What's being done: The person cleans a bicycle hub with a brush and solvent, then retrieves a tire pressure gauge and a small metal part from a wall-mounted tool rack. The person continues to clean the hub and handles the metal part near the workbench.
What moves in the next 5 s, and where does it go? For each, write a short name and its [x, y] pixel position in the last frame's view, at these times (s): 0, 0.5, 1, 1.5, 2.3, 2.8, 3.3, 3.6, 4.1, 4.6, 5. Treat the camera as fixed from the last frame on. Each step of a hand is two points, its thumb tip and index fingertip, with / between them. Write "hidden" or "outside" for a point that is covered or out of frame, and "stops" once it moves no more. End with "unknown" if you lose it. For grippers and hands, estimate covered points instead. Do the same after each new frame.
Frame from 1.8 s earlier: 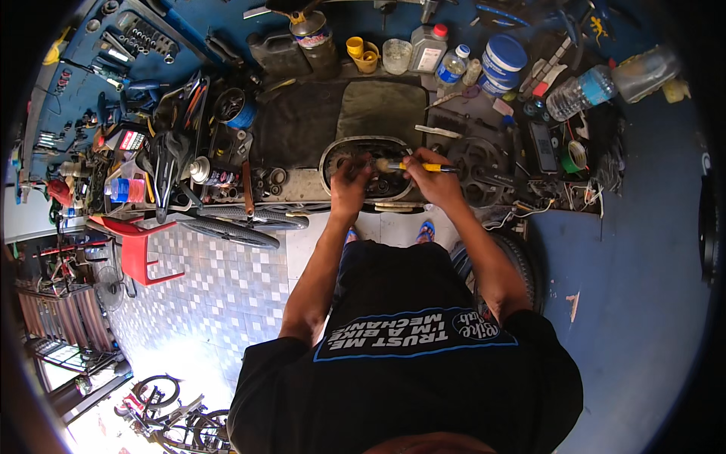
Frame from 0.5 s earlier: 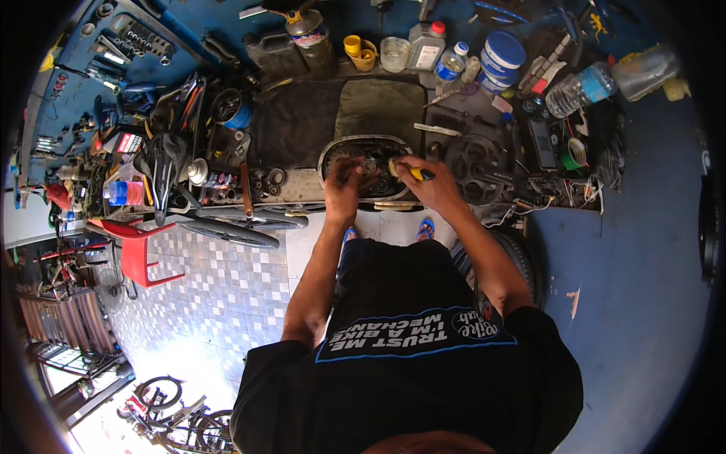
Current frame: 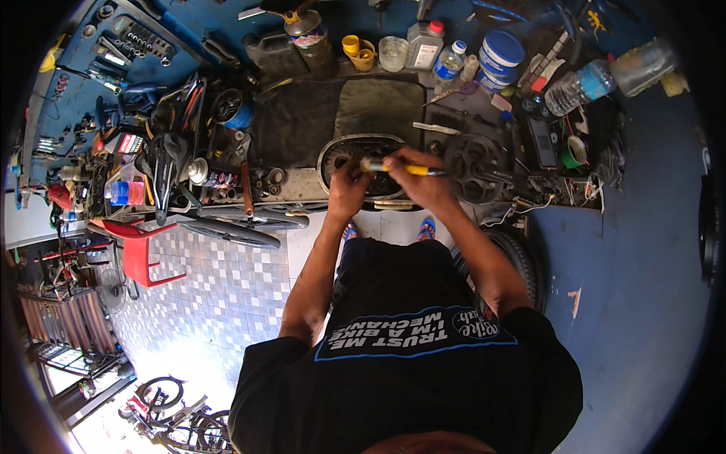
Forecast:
right hand: [386, 162]/[393, 164] [388, 167]/[397, 166] [388, 168]/[399, 169] [398, 164]/[406, 162] [384, 176]/[397, 171] [385, 178]/[393, 171] [389, 175]/[398, 170] [394, 175]/[402, 168] [383, 170]/[385, 165] [389, 161]/[396, 158] [388, 169]/[396, 165]

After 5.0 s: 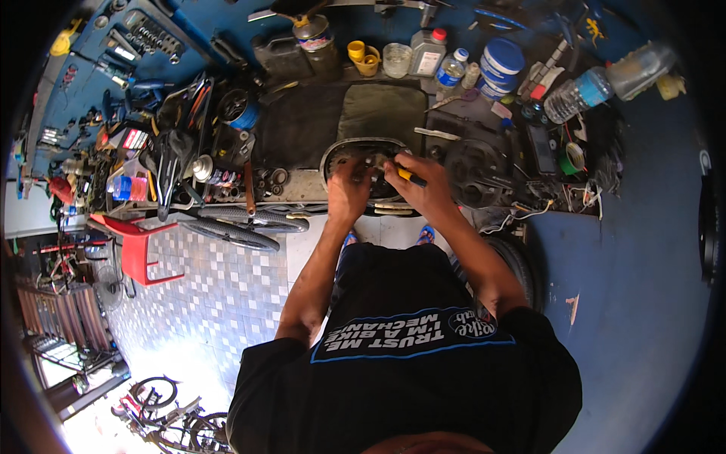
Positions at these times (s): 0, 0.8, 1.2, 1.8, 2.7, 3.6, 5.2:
yellow-handled cleaning brush: [400, 171] [405, 175] [398, 191] [407, 181] [397, 170] [405, 167] [408, 180]
small round metal hub part: [371, 166] [362, 169] [352, 169] [368, 166] [368, 161] [367, 167] [372, 167]
left hand: [371, 169]/[363, 158] [369, 170]/[364, 156] [366, 164]/[362, 166] [354, 160]/[360, 159] [361, 160]/[364, 162] [361, 167]/[362, 162] [370, 170]/[374, 159]
right hand: [389, 171]/[397, 167] [390, 174]/[399, 171] [387, 198]/[390, 180] [393, 180]/[399, 176] [384, 171]/[391, 163] [389, 166]/[394, 160] [397, 184]/[401, 176]

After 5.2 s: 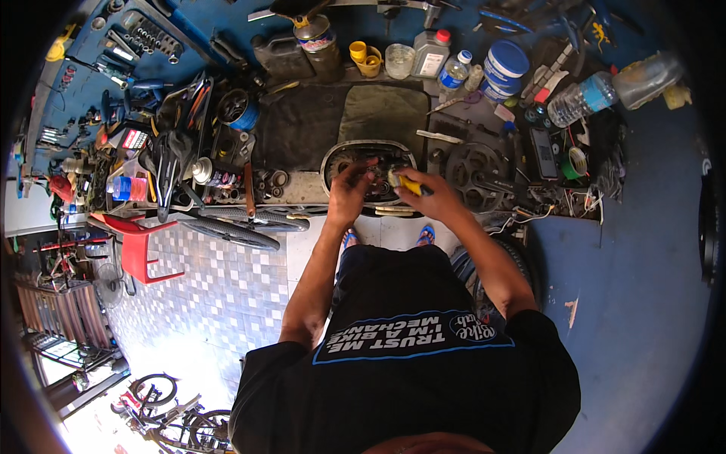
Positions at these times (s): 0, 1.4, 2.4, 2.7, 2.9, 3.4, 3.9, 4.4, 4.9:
yellow-handled cleaning brush: [410, 184] [402, 175] [411, 173] [406, 184] [409, 169] [402, 172] [403, 173] [403, 180] [407, 171]
left hand: [372, 173]/[375, 162] [369, 173]/[363, 161] [363, 164]/[359, 155] [362, 167]/[360, 157] [361, 167]/[360, 161] [364, 165]/[361, 157] [364, 164]/[362, 157] [357, 161]/[360, 152] [362, 168]/[359, 158]
right hand: [398, 188]/[403, 180] [386, 172]/[399, 173] [392, 172]/[396, 167] [392, 186]/[399, 175] [390, 166]/[399, 165] [384, 166]/[394, 164] [385, 166]/[399, 167] [390, 185]/[397, 175] [389, 168]/[398, 168]

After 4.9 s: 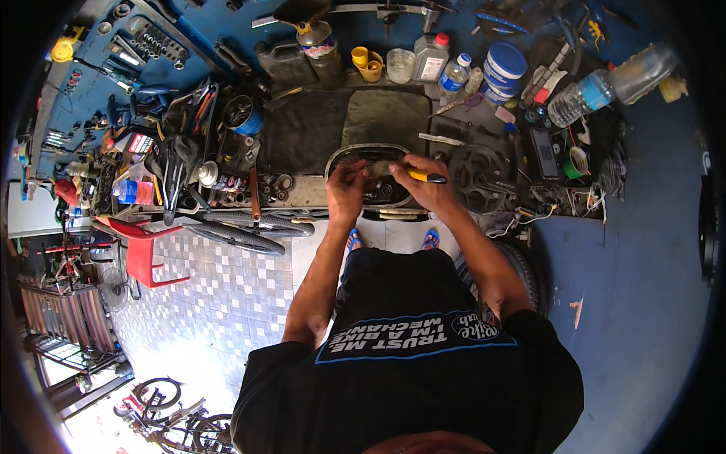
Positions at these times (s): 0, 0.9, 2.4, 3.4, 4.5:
yellow-handled cleaning brush: [410, 174] [406, 184] [408, 174] [409, 192] [401, 189]
right hand: [392, 170]/[401, 170] [391, 185]/[397, 174] [391, 167]/[404, 168] [395, 193]/[403, 185] [389, 188]/[397, 179]

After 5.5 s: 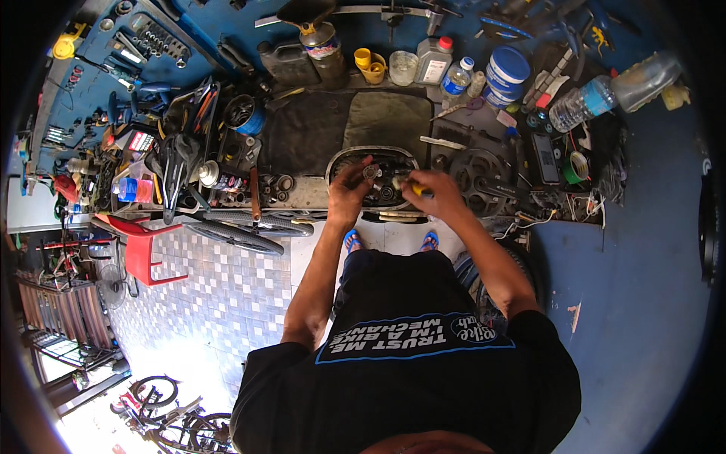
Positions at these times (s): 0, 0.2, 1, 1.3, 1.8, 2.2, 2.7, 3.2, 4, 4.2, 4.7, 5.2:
yellow-handled cleaning brush: [414, 187] [408, 178] [408, 173] [409, 169] [409, 190] [413, 173] [410, 179] [413, 181] [411, 170] [408, 171] [410, 196] [407, 182]
right hand: [400, 191]/[409, 183] [390, 178]/[394, 176] [394, 167]/[404, 169] [391, 169]/[402, 168] [397, 192]/[407, 181] [394, 169]/[405, 170] [395, 180]/[402, 172] [403, 186]/[408, 177] [394, 165]/[403, 168] [393, 164]/[403, 170] [399, 192]/[408, 184] [392, 177]/[397, 172]

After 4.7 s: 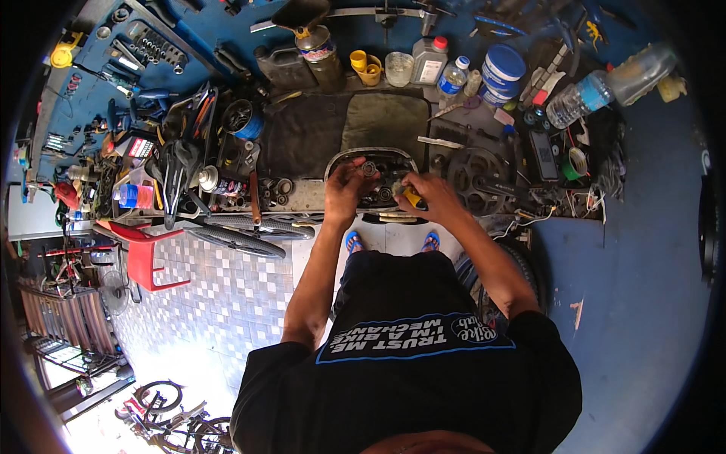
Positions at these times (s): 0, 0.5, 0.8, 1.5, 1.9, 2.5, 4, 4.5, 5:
yellow-handled cleaning brush: [410, 196] [406, 183] [404, 186] [400, 188] [410, 172] [412, 171] [422, 183] [416, 173] [405, 177]
small round metal hub part: [369, 169] [366, 174] [367, 175] [356, 163] [355, 164] [357, 163] [358, 166] [358, 159] [356, 150]
left hand: [361, 170]/[362, 160] [360, 173]/[364, 167] [361, 176]/[368, 170] [351, 161]/[365, 160] [352, 161]/[362, 159] [351, 157]/[360, 158] [348, 163]/[374, 161] [347, 155]/[365, 150] [349, 147]/[359, 139]
right hand: [398, 193]/[407, 185] [391, 178]/[396, 173] [389, 186]/[394, 178] [387, 179]/[394, 182] [392, 171]/[401, 171] [390, 167]/[399, 167] [405, 180]/[409, 182] [396, 168]/[401, 175] [383, 166]/[386, 178]

